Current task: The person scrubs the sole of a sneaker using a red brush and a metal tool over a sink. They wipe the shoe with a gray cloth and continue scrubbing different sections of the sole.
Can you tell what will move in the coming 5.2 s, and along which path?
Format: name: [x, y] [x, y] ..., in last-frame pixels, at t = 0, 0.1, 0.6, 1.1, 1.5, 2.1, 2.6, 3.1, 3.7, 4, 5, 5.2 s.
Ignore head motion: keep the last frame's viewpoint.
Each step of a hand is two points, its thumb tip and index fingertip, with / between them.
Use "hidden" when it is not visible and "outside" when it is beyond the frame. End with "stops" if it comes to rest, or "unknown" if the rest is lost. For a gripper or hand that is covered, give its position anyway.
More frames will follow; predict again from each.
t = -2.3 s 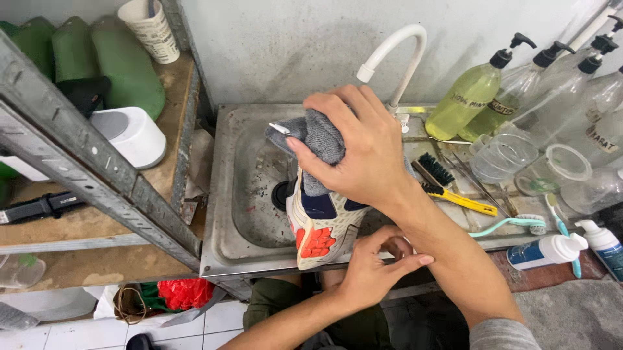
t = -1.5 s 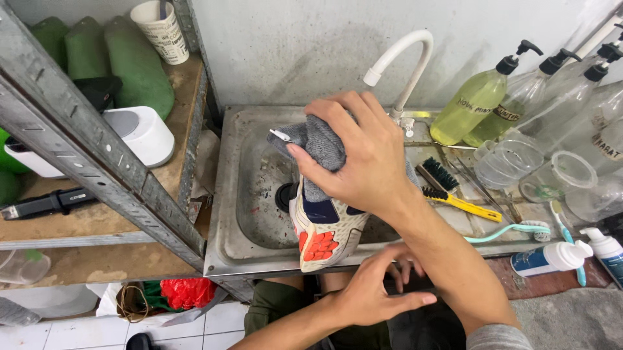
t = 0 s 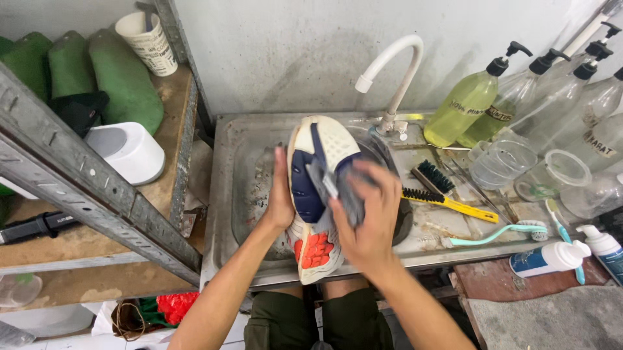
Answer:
white, navy and orange sneaker: [319, 194] [316, 193] [308, 200] [310, 197] [307, 199] [312, 190] [309, 169] [287, 174] [322, 184] [321, 183] [302, 176] [306, 177]
gray cloth: [343, 192] [332, 224] [319, 209] [332, 208] [338, 193] [492, 304] [479, 268] [479, 268] [479, 268] [479, 268] hidden hidden
red brush: hidden hidden hidden hidden hidden [368, 196] [368, 196] [368, 196] [368, 196] [368, 196] [381, 163] [403, 102]
left hand: [284, 148]/[320, 142] [274, 151]/[311, 142] [291, 128]/[320, 120] [290, 123]/[322, 123] [286, 130]/[315, 129] [296, 131]/[315, 122] [283, 127]/[291, 103] [214, 153]/[223, 120] [320, 145]/[333, 142] [306, 143]/[311, 138] [292, 111]/[306, 138] [298, 121]/[308, 148]
right hand: [335, 205]/[347, 184] [326, 235]/[339, 215] [319, 213]/[338, 193] [329, 212]/[345, 209] [347, 169]/[350, 169] [475, 289]/[493, 274] [334, 288]/[362, 204] [326, 244]/[360, 167] [395, 160]/[337, 173] [362, 159]/[371, 106] [399, 174]/[389, 171] [415, 109]/[412, 92]

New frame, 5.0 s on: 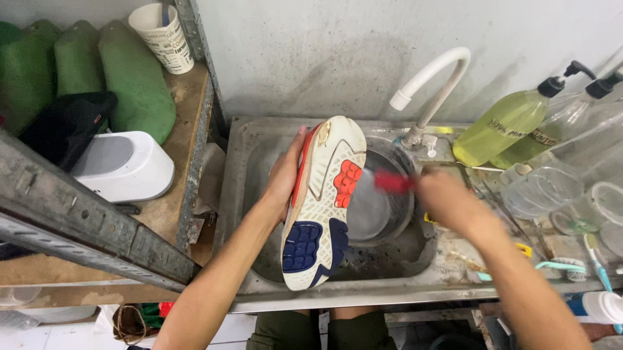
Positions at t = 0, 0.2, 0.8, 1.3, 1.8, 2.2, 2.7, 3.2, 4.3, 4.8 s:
white, navy and orange sneaker: [323, 199] [327, 200] [331, 205] [336, 207] [337, 210] [333, 209] [333, 209] [333, 209] [325, 202] [326, 206]
red brush: [407, 183] [444, 124] [430, 148] [394, 180] [398, 171] [390, 177] [393, 178] [392, 177] [381, 209] [419, 154]
left hand: [318, 130]/[328, 155] [323, 138]/[331, 168] [314, 142]/[333, 144] [326, 142]/[349, 145] [336, 141]/[342, 166] [322, 142]/[337, 162] [321, 141]/[341, 145] [321, 138]/[342, 144] [307, 135]/[334, 141] [322, 136]/[331, 163]
right hand: [426, 197]/[415, 192] [455, 132]/[455, 113] [427, 159]/[437, 147] [383, 187]/[401, 182] [396, 179]/[412, 174] [386, 180]/[403, 176] [388, 184]/[407, 180] [388, 185]/[407, 180] [385, 213]/[380, 201] [418, 162]/[435, 161]

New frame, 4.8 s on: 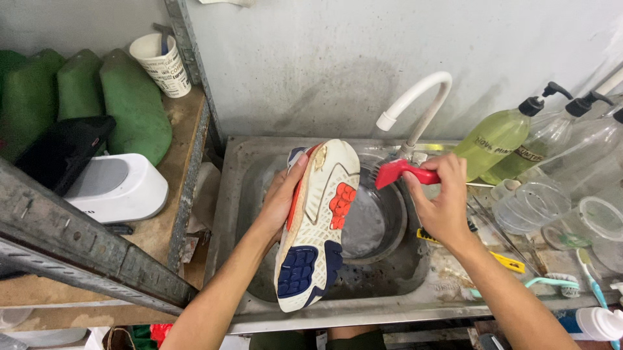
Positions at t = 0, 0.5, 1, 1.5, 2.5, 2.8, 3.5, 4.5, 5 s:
red brush: [407, 171] [385, 178] [389, 179] [370, 209] [383, 188] [381, 182] [364, 196] [370, 174] [360, 191]
left hand: [312, 156]/[321, 181] [310, 154]/[320, 181] [318, 158]/[323, 183] [316, 159]/[325, 181] [324, 164]/[327, 190] [320, 162]/[326, 188] [314, 157]/[321, 183] [310, 163]/[318, 187] [297, 158]/[313, 165]
right hand: [406, 179]/[422, 178] [387, 187]/[403, 189] [391, 185]/[408, 186] [374, 216]/[388, 214] [388, 198]/[406, 196] [387, 194]/[405, 191] [367, 204]/[380, 205] [377, 184]/[390, 181] [367, 200]/[375, 195]

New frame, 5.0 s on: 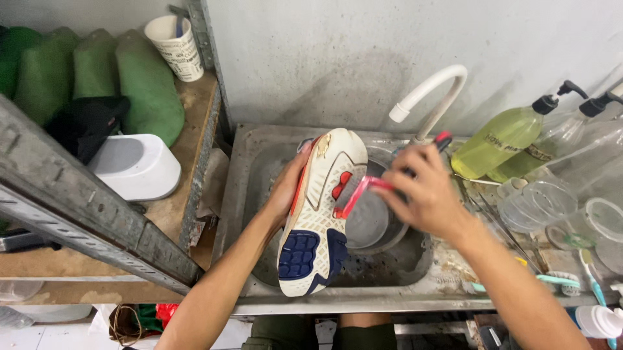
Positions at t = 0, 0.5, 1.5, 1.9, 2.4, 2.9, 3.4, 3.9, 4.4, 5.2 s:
red brush: [369, 181] [369, 176] [376, 177] [372, 175] [361, 198] [363, 197] [377, 218] [383, 174] [376, 192] [372, 199]
left hand: [307, 145]/[322, 153] [310, 147]/[326, 155] [311, 146]/[324, 153] [309, 148]/[323, 150] [311, 148]/[326, 155] [311, 146]/[325, 153] [309, 145]/[324, 145] [317, 147]/[320, 169] [332, 148]/[327, 171] [339, 154]/[331, 172]
right hand: [376, 190]/[384, 185] [372, 186]/[385, 180] [378, 186]/[387, 171] [373, 183]/[386, 176] [360, 199]/[374, 197] [358, 197]/[373, 197] [382, 224]/[379, 214] [388, 190]/[390, 179] [376, 209]/[382, 200] [372, 215]/[373, 220]

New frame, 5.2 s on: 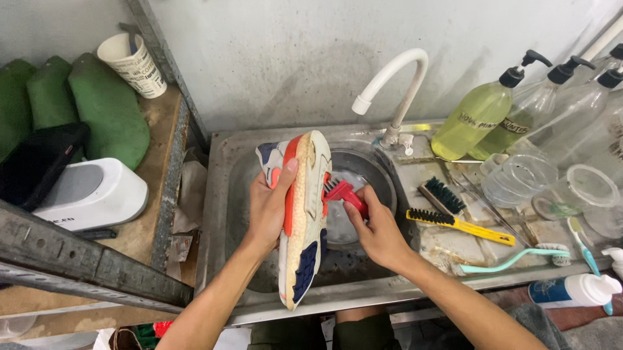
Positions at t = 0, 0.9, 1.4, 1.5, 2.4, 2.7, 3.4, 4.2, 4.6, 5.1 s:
red brush: [348, 194] [346, 195] [353, 197] [353, 186] [349, 196] [349, 201] [348, 201] [342, 206] [353, 202] [352, 180]
left hand: [301, 155]/[297, 173] [300, 159]/[295, 177] [286, 163]/[285, 176] [295, 163]/[291, 176] [277, 156]/[274, 170] [282, 160]/[279, 173] [287, 162]/[280, 176] [287, 162]/[283, 171] [273, 164]/[277, 172] [269, 162]/[277, 170]
right hand: [349, 210]/[351, 215] [346, 211]/[352, 211] [351, 212]/[359, 211] [356, 205]/[363, 209] [345, 212]/[351, 213] [343, 220]/[351, 223] [346, 214]/[351, 221] [340, 228]/[346, 228] [359, 215]/[362, 208] [352, 192]/[360, 187]

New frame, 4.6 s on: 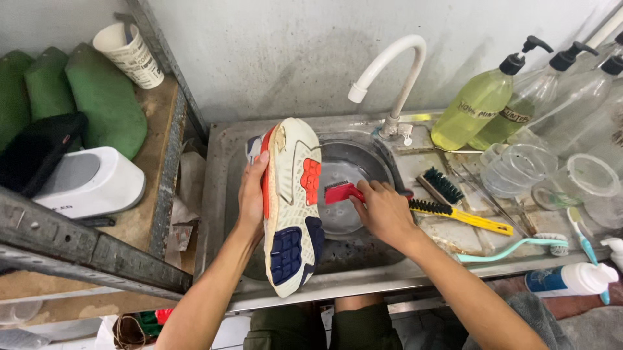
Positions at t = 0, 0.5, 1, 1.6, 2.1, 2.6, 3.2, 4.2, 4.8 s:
red brush: [350, 192] [349, 169] [353, 149] [337, 169] [340, 167] [341, 162] [364, 180] [352, 182] [360, 168]
left hand: [269, 152]/[273, 160] [264, 150]/[273, 158] [271, 156]/[278, 168] [271, 153]/[277, 162] [274, 156]/[278, 165] [274, 154]/[278, 167] [300, 159]/[292, 172] [280, 156]/[280, 167] [260, 142]/[269, 168]
right hand: [356, 204]/[360, 197] [350, 181]/[357, 176] [353, 156]/[364, 157] [343, 176]/[350, 173] [346, 172]/[352, 172] [346, 169]/[354, 169] [365, 191]/[368, 204] [352, 193]/[359, 191] [371, 183]/[369, 172]

